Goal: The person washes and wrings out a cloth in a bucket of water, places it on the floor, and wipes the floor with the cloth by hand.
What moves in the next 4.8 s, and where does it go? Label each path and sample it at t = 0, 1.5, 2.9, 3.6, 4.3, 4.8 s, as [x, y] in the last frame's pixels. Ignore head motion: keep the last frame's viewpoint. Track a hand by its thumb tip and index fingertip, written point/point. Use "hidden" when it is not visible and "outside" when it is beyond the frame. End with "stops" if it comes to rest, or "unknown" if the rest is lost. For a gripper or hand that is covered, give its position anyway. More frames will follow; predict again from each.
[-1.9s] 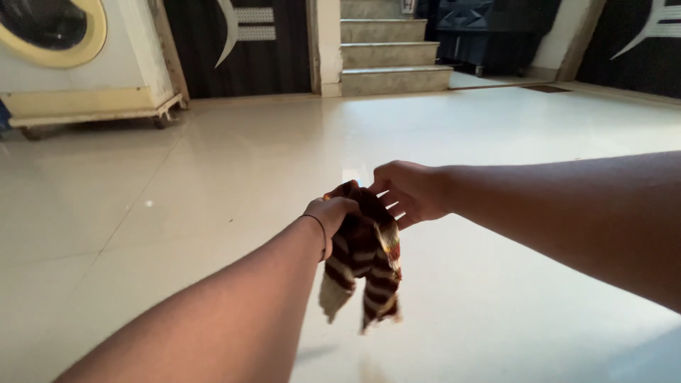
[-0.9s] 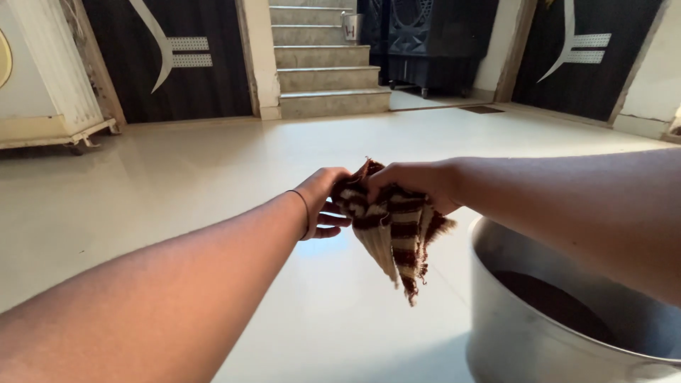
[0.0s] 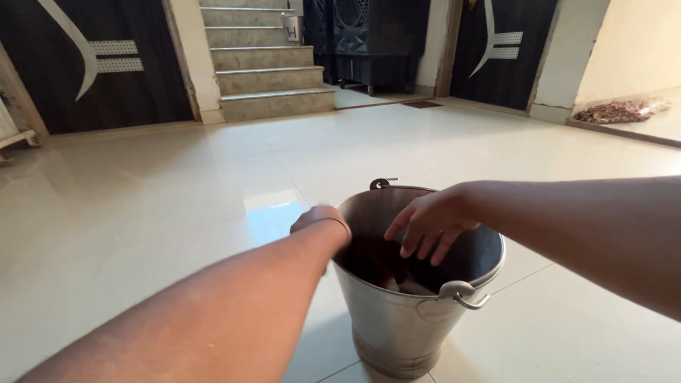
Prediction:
brown and cream striped cloth: [388, 268] [388, 268] [309, 313] [278, 340] [249, 295] [282, 319]
large steel bucket: [413, 277] [264, 325] [271, 309] [242, 324] stops
left hand: [343, 227]/[334, 206] [268, 230]/[260, 229] [217, 292]/[215, 272] [259, 323]/[255, 315] [218, 293]/[209, 284] [261, 337]/[262, 336]
right hand: [406, 253]/[389, 237] [254, 323]/[252, 322] [275, 316]/[277, 312] [298, 338]/[293, 334] [271, 251]/[266, 258] [273, 314]/[268, 314]

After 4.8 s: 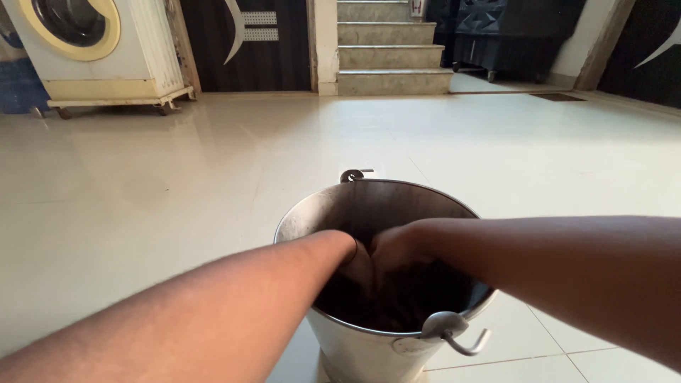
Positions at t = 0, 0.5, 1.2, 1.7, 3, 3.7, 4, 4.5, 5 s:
brown and cream striped cloth: [392, 298] [386, 249] [373, 297] [391, 295] [364, 250] [392, 301] [368, 266] [353, 234] [362, 250]
left hand: [364, 309]/[361, 308] [373, 227]/[371, 221] [346, 316]/[341, 315] [379, 314]/[371, 313] [346, 185]/[336, 196] [384, 312]/[378, 294] [379, 254]/[376, 256] [353, 197]/[361, 200] [369, 226]/[360, 206]
right hand: [383, 290]/[376, 289] [371, 204]/[362, 209] [393, 287]/[375, 293] [409, 304]/[385, 303] [385, 244]/[384, 240] [386, 292]/[380, 295] [369, 234]/[372, 248] [383, 251]/[372, 241] [381, 213]/[377, 217]

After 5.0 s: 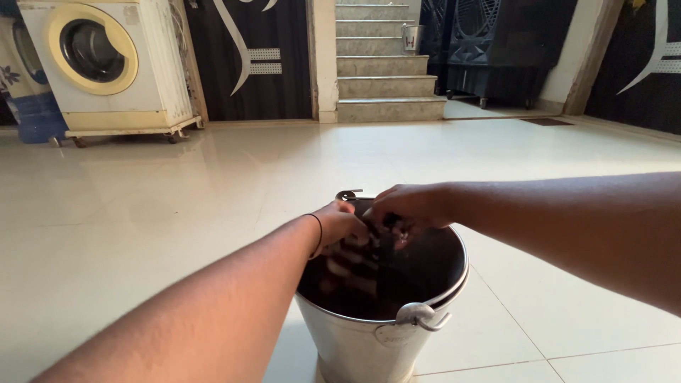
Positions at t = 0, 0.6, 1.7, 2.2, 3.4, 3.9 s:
brown and cream striped cloth: [360, 257] [350, 267] [366, 267] [345, 229] [380, 237] [365, 228]
left hand: [366, 236]/[358, 218] [356, 250]/[352, 240] [373, 248]/[376, 238] [322, 194]/[322, 190] [369, 243]/[358, 209] [356, 206]/[356, 203]
right hand: [376, 223]/[373, 228] [371, 230]/[365, 225] [371, 222]/[365, 231] [373, 263]/[367, 255] [390, 240]/[374, 222] [368, 192]/[360, 239]

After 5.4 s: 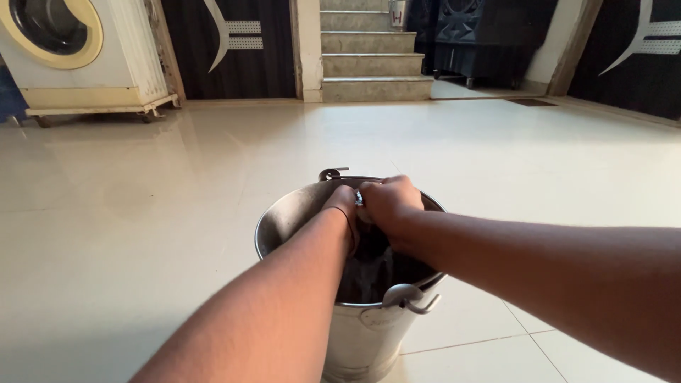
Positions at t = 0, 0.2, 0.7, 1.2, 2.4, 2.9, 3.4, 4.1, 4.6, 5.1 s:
brown and cream striped cloth: [367, 226] [369, 228] [369, 209] [374, 206] [382, 193] [373, 207] [370, 221] [147, 178] outside outside
left hand: [357, 196]/[364, 206] [363, 197]/[369, 222] [372, 175]/[375, 188] [377, 161]/[375, 173] [361, 165]/[363, 172] [356, 174]/[360, 181] [367, 189]/[376, 217] [126, 138]/[162, 169] outside outside
right hand: [363, 189]/[363, 202] [365, 183]/[366, 197] [373, 173]/[370, 180] [372, 168]/[368, 180] [365, 160]/[361, 181] [359, 149]/[363, 171] [348, 176]/[358, 198] [155, 151]/[181, 166] outside outside

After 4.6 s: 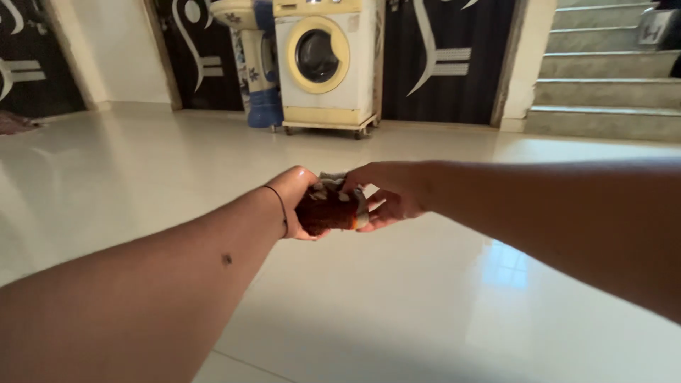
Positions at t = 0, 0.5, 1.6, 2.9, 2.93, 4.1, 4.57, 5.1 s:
brown and cream striped cloth: [332, 206] [272, 169] [309, 136] [328, 135] [327, 129] [373, 144] [374, 144] [356, 141]
left hand: [319, 182]/[334, 187] [261, 146]/[273, 152] [307, 129]/[307, 134] [333, 108]/[336, 114] [336, 110]/[339, 114] [372, 119]/[374, 121] [369, 122]/[368, 128] [359, 117]/[361, 118]
right hand: [347, 187]/[350, 192] [285, 151]/[281, 153] [321, 130]/[318, 136] [328, 105]/[326, 106] [329, 106]/[327, 105] [375, 121]/[378, 125] [371, 117]/[371, 120] [360, 112]/[363, 120]

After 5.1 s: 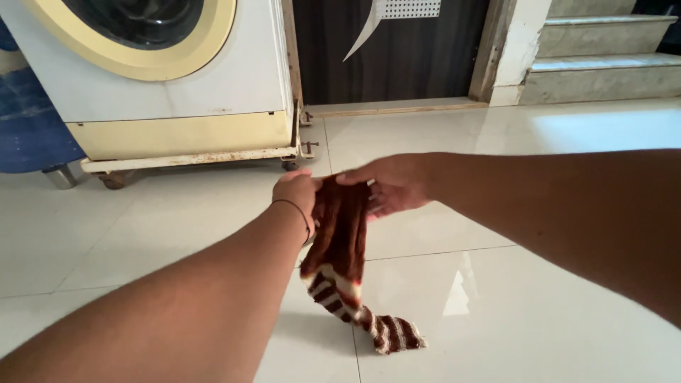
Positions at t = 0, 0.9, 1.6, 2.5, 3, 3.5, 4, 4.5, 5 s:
brown and cream striped cloth: [340, 255] [325, 234] [321, 249] [324, 221] [332, 213] [319, 239] [305, 195] [326, 290] [335, 291]
left hand: [324, 177]/[322, 174] [296, 174]/[290, 181] [321, 191]/[330, 179] [310, 151]/[321, 139] [285, 160]/[290, 152] [261, 203]/[265, 198] [264, 167]/[262, 166] [282, 265]/[278, 261] [315, 252]/[312, 236]
right hand: [341, 179]/[345, 192] [379, 175]/[383, 178] [364, 229]/[359, 215] [326, 177]/[318, 208] [342, 173]/[337, 180] [360, 196]/[357, 190] [361, 159]/[351, 148] [359, 241]/[353, 243] [325, 268]/[331, 245]

